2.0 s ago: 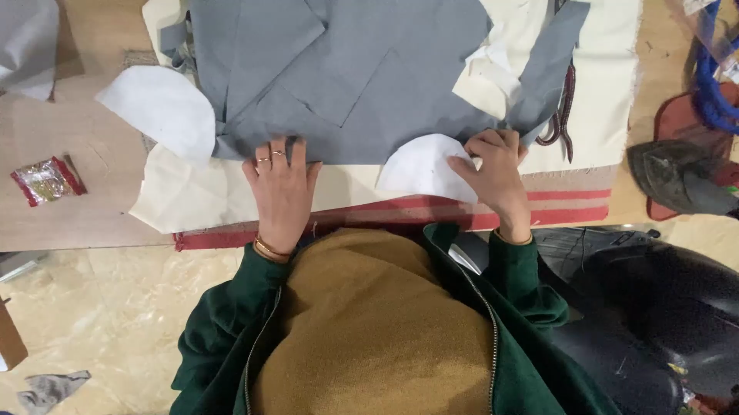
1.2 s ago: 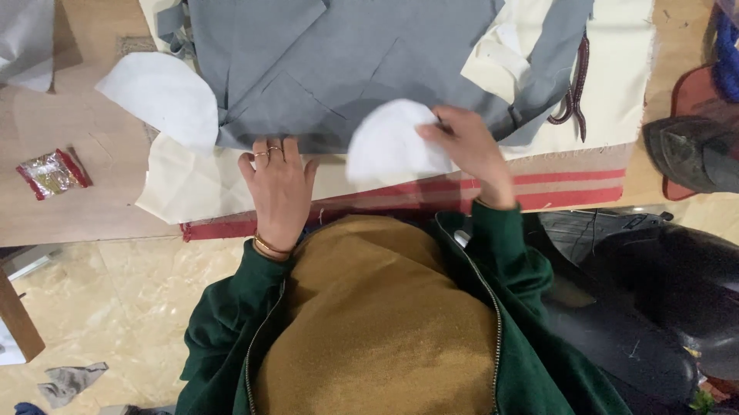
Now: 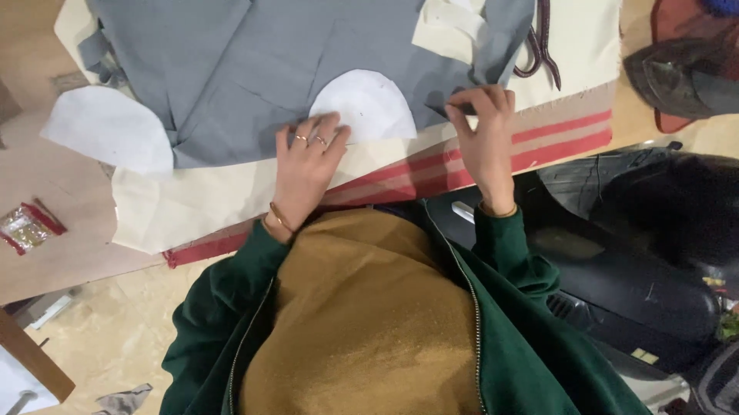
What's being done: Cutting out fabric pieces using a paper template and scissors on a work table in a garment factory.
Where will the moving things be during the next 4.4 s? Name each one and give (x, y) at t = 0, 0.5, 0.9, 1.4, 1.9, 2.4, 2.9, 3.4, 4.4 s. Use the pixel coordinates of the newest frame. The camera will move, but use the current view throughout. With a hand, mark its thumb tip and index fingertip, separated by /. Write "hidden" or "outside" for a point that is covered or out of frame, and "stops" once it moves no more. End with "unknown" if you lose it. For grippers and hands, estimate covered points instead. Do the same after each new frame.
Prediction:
large grey fabric: (303, 63) (304, 67) (297, 77) (297, 77) (298, 83) (293, 86) (290, 86) (285, 87) (294, 111)
left hand: (344, 142)/(346, 130) (358, 137)/(350, 128) (362, 137)/(359, 129) (324, 159)/(328, 151) (297, 151)/(292, 153) (290, 158)/(288, 151) (289, 153)/(269, 142) (289, 151)/(269, 142) (298, 174)/(296, 167)
right hand: (452, 104)/(451, 103) (433, 124)/(438, 130) (426, 114)/(424, 101) (370, 139)/(357, 114) (369, 139)/(361, 129) (369, 143)/(364, 140) (367, 144)/(365, 143) (368, 142)/(365, 143) (372, 154)/(363, 143)

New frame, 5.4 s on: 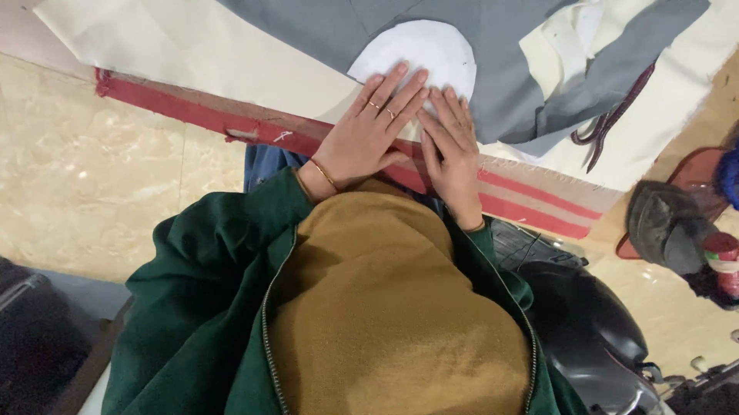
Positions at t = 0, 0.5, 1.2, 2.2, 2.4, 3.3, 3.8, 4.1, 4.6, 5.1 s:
large tailor's scissors: (618, 112) (618, 112) (618, 112) (618, 112) (630, 104) (567, 126) (548, 113) (537, 101) (527, 116) (525, 117)
large grey fabric: (427, 14) (427, 14) (392, 41) (491, 15) stops
left hand: (409, 152)/(430, 86) (431, 163)/(446, 103) (457, 124)/(446, 99) (440, 104)/(455, 86) (439, 106)/(454, 87) (451, 110)/(440, 50) (454, 112)/(447, 49) stops
right hand: (423, 128)/(417, 108) (595, 149)/(592, 131) (478, 132)/(485, 146) (608, 139)/(637, 117) (594, 130)/(636, 105) (609, 187)/(547, 139) (602, 162)/(551, 147) (580, 152)/(524, 124) (544, 162)/(507, 133) (545, 161)/(512, 137)

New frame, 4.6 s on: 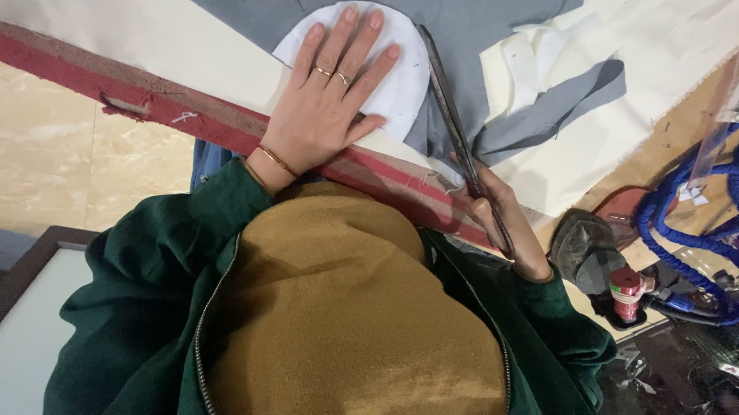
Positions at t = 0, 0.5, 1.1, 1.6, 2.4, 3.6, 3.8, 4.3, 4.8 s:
large tailor's scissors: (465, 153) (465, 150) (478, 116) (488, 111) (502, 102) (444, 226) (403, 238) (379, 227) (369, 220)
left hand: (399, 121)/(399, 46) (397, 119)/(401, 46) (399, 119)/(402, 46) (401, 120)/(402, 44) (396, 124)/(402, 44) (396, 122)/(414, 73) (384, 115)/(410, 70) (394, 125)/(379, 117) (393, 119)/(378, 110)
right hand: (478, 201)/(450, 152) (481, 197)/(455, 156) (509, 170)/(472, 132) (508, 155)/(483, 123) (514, 149)/(512, 98) (441, 278)/(415, 254) (396, 282)/(369, 234) (366, 271)/(345, 231) (351, 271)/(336, 222)

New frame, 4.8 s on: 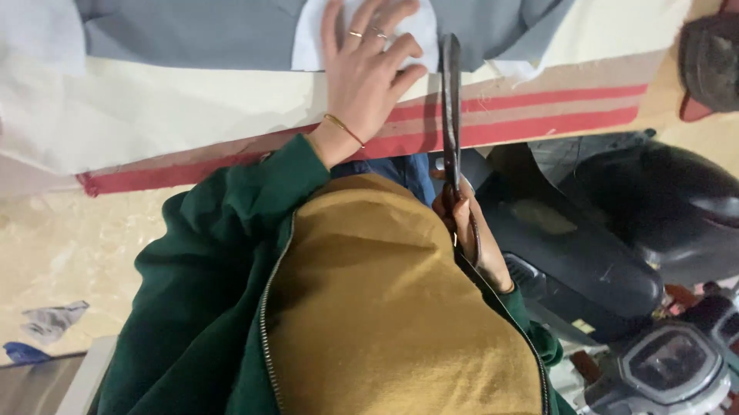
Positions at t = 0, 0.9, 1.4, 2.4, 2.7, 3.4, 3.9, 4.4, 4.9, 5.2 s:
large tailor's scissors: (451, 144) (447, 138) (447, 133) (460, 117) (464, 100) (478, 84) (473, 70) (479, 45) (495, 32) (500, 8)
left hand: (429, 55)/(411, 57) (433, 46)/(408, 19) (435, 49)/outside (412, 41)/(403, 4) (413, 41)/outside (416, 41)/outside (413, 43)/outside (422, 43)/outside (424, 45)/outside (426, 43)/outside
right hand: (462, 201)/(427, 175) (451, 200)/(434, 163) (450, 192)/(431, 167) (473, 168)/(450, 167) (481, 150)/(450, 136) (502, 130)/(475, 134) (497, 117)/(479, 126) (517, 94)/(491, 96) (526, 72)/(516, 77) (541, 44)/(522, 54)

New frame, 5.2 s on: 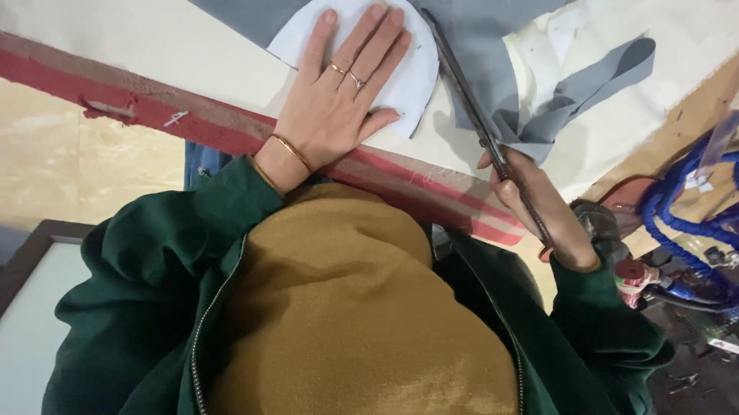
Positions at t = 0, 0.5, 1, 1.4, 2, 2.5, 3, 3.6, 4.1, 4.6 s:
white semicircular template: (361, 60) (364, 56) (369, 54) (367, 55) (368, 53) (366, 52) (374, 54) (375, 54) (377, 56) (380, 60)
large tailor's scissors: (483, 127) (498, 107) (510, 82) (525, 72) (530, 49) (558, 33) outside outside outside outside
right hand: (498, 182)/(477, 171) (515, 155)/(506, 155) (539, 126)/(516, 124) (553, 112)/(537, 113) (564, 96)/(555, 79) (604, 79)/(575, 51) (615, 26)/(574, 9) outside outside outside

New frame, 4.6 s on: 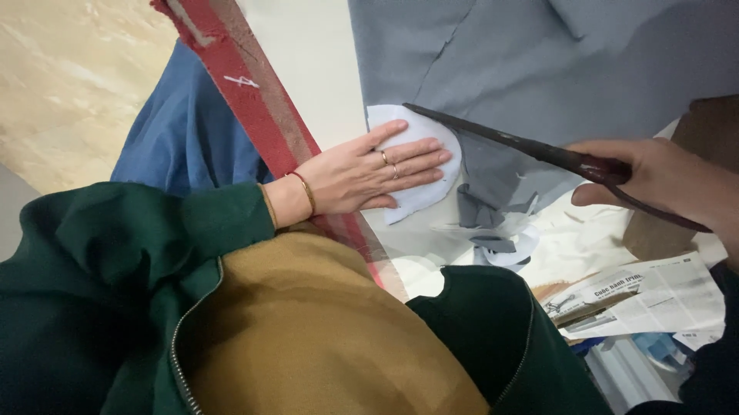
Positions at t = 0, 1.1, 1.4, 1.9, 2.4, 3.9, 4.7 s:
large tailor's scissors: (554, 156) (534, 133) (536, 131) (530, 116) (532, 115) (524, 116) (565, 193)
right hand: (573, 201)/(563, 158) (560, 181)/(546, 126) (558, 178)/(548, 138) (555, 168)/(535, 108) (555, 170)/(537, 112) (542, 170)/(533, 113) (512, 220)/(555, 208)

